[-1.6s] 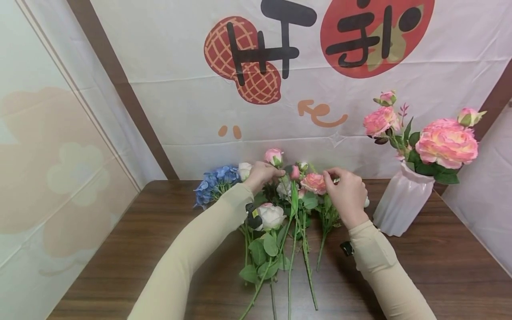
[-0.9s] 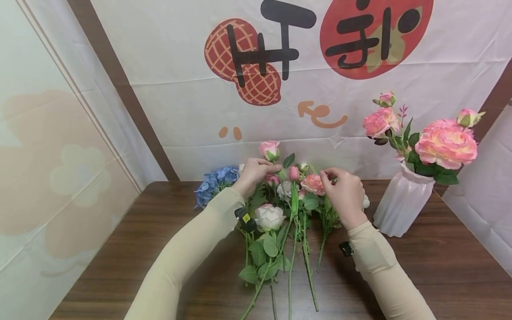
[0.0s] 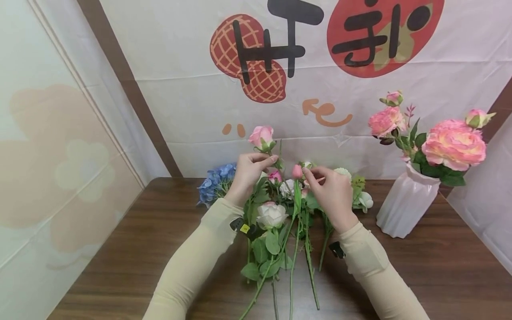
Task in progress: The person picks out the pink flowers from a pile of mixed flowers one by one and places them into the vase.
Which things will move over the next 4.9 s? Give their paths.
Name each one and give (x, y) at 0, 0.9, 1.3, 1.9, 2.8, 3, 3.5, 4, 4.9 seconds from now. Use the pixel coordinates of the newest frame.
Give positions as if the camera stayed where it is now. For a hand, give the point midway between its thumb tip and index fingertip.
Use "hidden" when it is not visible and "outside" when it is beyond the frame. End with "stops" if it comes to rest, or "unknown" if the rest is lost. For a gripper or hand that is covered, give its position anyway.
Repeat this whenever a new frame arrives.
pink rose: (261, 137) (261, 139) (261, 142) (264, 144) (278, 138) (296, 129) (314, 120) (347, 92) (388, 80)
left hand: (267, 158) (272, 160) (274, 162) (276, 164) (265, 162) (253, 165) (227, 169) (205, 175) (181, 184)
right hand: (295, 171) (284, 172) (282, 177) (286, 180) (299, 173) (316, 166) (336, 155) (362, 136) (391, 129)

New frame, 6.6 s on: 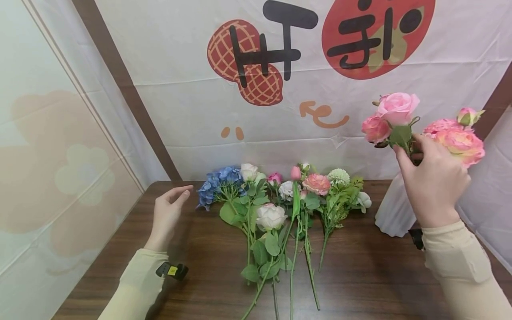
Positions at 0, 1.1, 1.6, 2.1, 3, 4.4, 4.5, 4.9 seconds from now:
pink rose: (398, 108) (411, 126) (412, 128) (414, 131) stops
large white rose with leaves: (270, 217) (270, 217) (270, 217) (270, 217) (270, 217) (269, 212) (268, 211) (262, 210)
left hand: (180, 188) (168, 197) (165, 203) (152, 207) (183, 205) (274, 240) (272, 240) (252, 223)
right hand: (395, 140) (404, 154) (404, 156) (406, 160) (404, 159) (325, 162) stops

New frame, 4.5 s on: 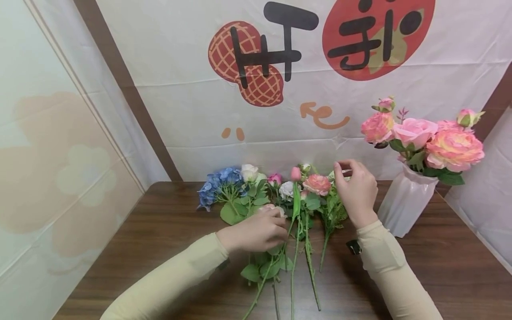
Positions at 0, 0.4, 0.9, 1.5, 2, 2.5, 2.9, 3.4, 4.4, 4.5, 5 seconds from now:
large white rose with leaves: (269, 212) (264, 211) (257, 209) (239, 205) stops
pink rose: hidden (267, 203) (267, 203) (267, 203) (271, 203) (272, 197) (275, 186) (269, 166) (249, 143) (250, 142) (249, 135)
left hand: (273, 241) (253, 224) (246, 214) (253, 213) (260, 214) (258, 211) (261, 204) (260, 185) (248, 162) (250, 161) (251, 154)
right hand: (326, 162) (329, 162) (327, 163) (319, 168) (318, 170) (317, 171) (313, 173) (302, 176) (290, 171) (291, 170) (284, 166)

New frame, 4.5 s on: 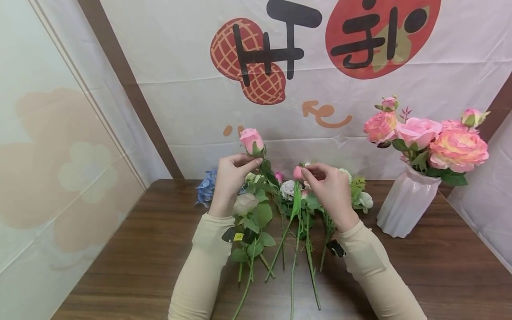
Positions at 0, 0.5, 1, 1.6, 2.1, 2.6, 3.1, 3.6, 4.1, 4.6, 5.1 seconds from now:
pink rose: (251, 140) (250, 134) (256, 131) (264, 136) (266, 137) (271, 133) (284, 123) (287, 111) (289, 100) (314, 86) (336, 86)
left hand: (251, 160) (253, 153) (261, 149) (270, 152) (274, 153) (262, 152) (235, 164) (207, 169) (187, 180) (182, 183) (183, 183)
right hand: (292, 169) (285, 165) (280, 169) (285, 169) (291, 166) (296, 163) (314, 148) (324, 132) (328, 121) (347, 115) (365, 120)

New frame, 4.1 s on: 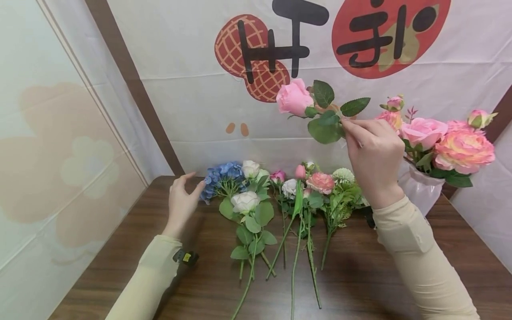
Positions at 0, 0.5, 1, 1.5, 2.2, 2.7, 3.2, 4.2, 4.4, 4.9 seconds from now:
pink rose: (294, 98) (320, 84) (343, 84) (395, 84) (406, 108) (411, 109) (412, 116) (402, 115) (402, 118) (404, 114)
left hand: (189, 177) (184, 180) (185, 180) (186, 181) (181, 189) (181, 191) (174, 193) (167, 194) stops
right hand: (334, 120) (353, 114) (371, 120) (403, 127) (410, 146) (413, 149) (413, 154) (402, 135) stops

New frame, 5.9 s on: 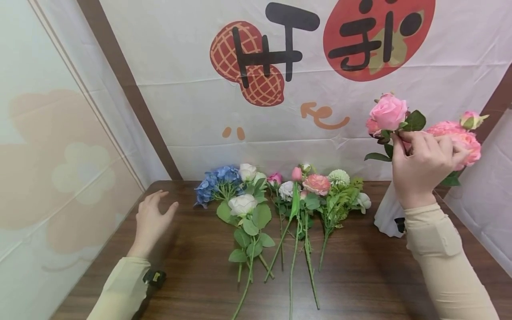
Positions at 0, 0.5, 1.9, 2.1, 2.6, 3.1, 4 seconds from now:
left hand: (163, 197) (161, 196) (205, 172) (216, 170) (243, 170) (269, 179) (286, 195)
right hand: (393, 131) (392, 133) (350, 165) (336, 166) (322, 166) (317, 169) (324, 167)

